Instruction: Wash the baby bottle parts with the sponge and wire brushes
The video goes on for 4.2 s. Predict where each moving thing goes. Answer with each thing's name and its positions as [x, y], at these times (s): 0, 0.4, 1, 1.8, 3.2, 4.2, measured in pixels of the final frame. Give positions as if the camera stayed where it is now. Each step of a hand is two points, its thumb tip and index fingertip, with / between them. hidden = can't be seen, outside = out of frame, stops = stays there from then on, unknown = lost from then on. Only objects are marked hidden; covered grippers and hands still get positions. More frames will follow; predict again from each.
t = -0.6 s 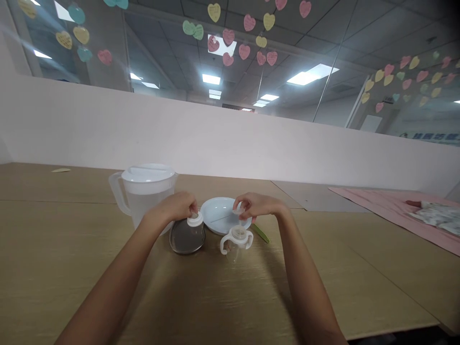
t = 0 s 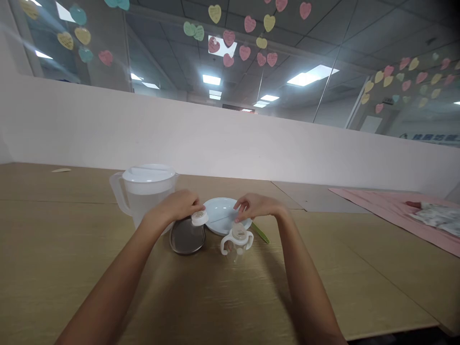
white bottle collar ring: [199, 218] [217, 204] [223, 203] [220, 201] hidden [236, 223]
clear silicone nipple: [199, 212] [207, 208] [222, 201] [220, 199] hidden [236, 214]
clear plastic bottle cap: [196, 228] [196, 228] [196, 228] [196, 228] [196, 220] [222, 225]
left hand: [204, 208]/[191, 214] [218, 200]/[220, 206] [218, 193]/[220, 198] [217, 192]/[221, 193] [193, 222]/[206, 212] [228, 245]/[235, 216]
right hand: [237, 224]/[235, 212] [208, 219]/[206, 205] [216, 217]/[212, 207] [216, 210]/[211, 201] [231, 196]/[245, 205] [240, 216]/[234, 218]

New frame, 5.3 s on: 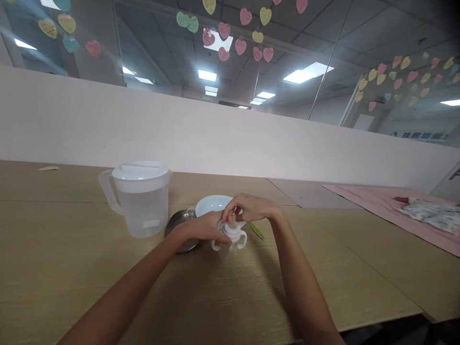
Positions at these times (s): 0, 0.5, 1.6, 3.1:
clear plastic bottle cap: [221, 226] [224, 227] hidden [227, 210]
left hand: [232, 243]/[235, 228] [235, 245]/[241, 222] [233, 246]/[237, 229] [232, 223]/[242, 203]
right hand: [244, 217]/[223, 225] [234, 222]/[232, 217] [227, 227]/[228, 216] [238, 225]/[238, 215]

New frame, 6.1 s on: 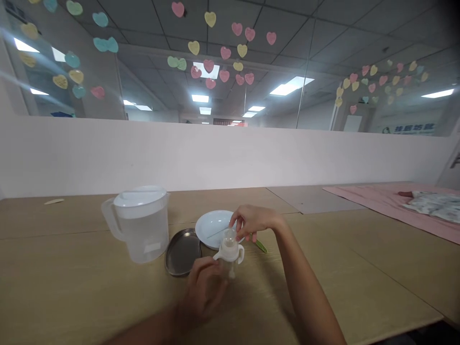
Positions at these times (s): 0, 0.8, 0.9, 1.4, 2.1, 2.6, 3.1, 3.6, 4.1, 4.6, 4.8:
white bottle collar ring: [229, 251] [229, 251] [229, 251] [229, 251] [229, 251] [222, 252] [222, 251] [223, 239] [228, 203] [243, 185] [239, 189]
clear silicone nipple: [229, 241] [229, 241] [229, 241] [229, 241] [229, 241] [226, 243] [223, 245] [224, 230] [232, 198] [248, 183] [244, 187]
bottle straw with weighted ball: [231, 265] hidden hidden hidden hidden hidden hidden [223, 254] [225, 216] [217, 211] [209, 216]
clear plastic bottle cap: [229, 237] [224, 241] [224, 241] [229, 231] [223, 237] hidden hidden hidden [219, 232] stops
left hand: [220, 286]/[221, 273] [230, 269]/[222, 241] [229, 269]/[221, 240] [227, 270]/[219, 239] [227, 271]/[217, 240] [226, 272]/[220, 241] [226, 273]/[218, 243] [226, 273]/[219, 242] [216, 232]/[212, 211] [216, 214]/[216, 213] [213, 222]/[212, 219]
right hand: [237, 244]/[230, 230] [222, 251]/[219, 238] [222, 249]/[220, 237] [233, 240]/[223, 227] [229, 241]/[230, 235] [221, 263]/[221, 247] [216, 248]/[224, 242] [233, 227]/[226, 233] [236, 194]/[232, 194] [253, 178]/[250, 178] [249, 180]/[247, 181]

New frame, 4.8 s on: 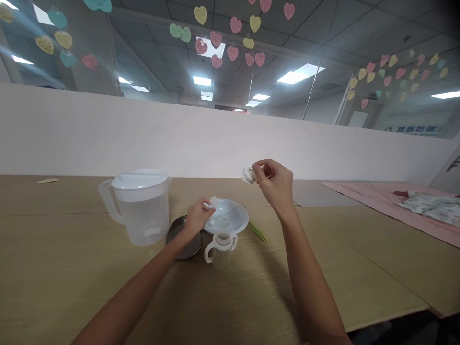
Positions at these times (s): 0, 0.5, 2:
white bottle collar ring: [249, 175] [239, 183] [214, 213]
clear silicone nipple: [254, 173] [243, 180] hidden
bottle straw with weighted ball: [210, 203] [188, 203] hidden
left hand: [214, 209]/[212, 206] [216, 212]/[215, 202] [219, 217]/[216, 203]
right hand: [258, 167]/[254, 169] [244, 175]/[242, 176] [236, 207]/[237, 206]

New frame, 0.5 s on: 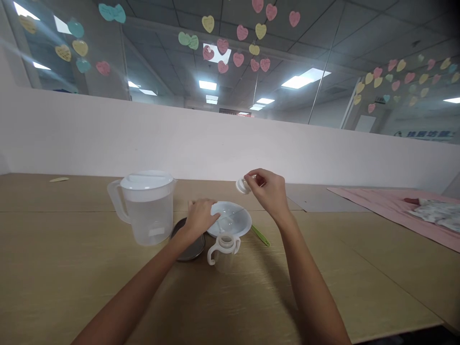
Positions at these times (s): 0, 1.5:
white bottle collar ring: [243, 186] [217, 215]
right hand: [248, 177]/[246, 179] [239, 209]/[241, 208]

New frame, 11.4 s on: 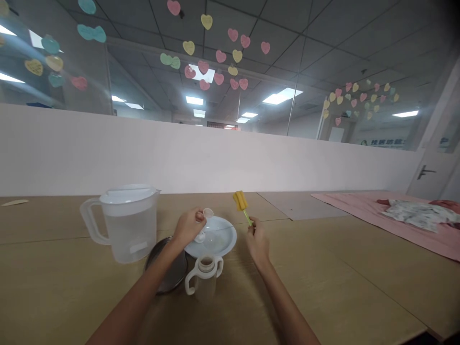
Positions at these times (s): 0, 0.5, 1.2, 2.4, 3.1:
bottle straw with weighted ball: [204, 218] [198, 204] [197, 203] hidden [162, 253]
yellow sponge brush with green handle: [245, 213] [232, 216] [225, 222] [232, 224] [234, 216]
left hand: [204, 221]/[206, 218] [205, 205]/[207, 204] [201, 202]/[204, 200] unknown
right hand: [253, 230]/[249, 220] [242, 233]/[236, 223] [239, 236]/[231, 228] [245, 234]/[240, 231] [245, 232]/[239, 222]

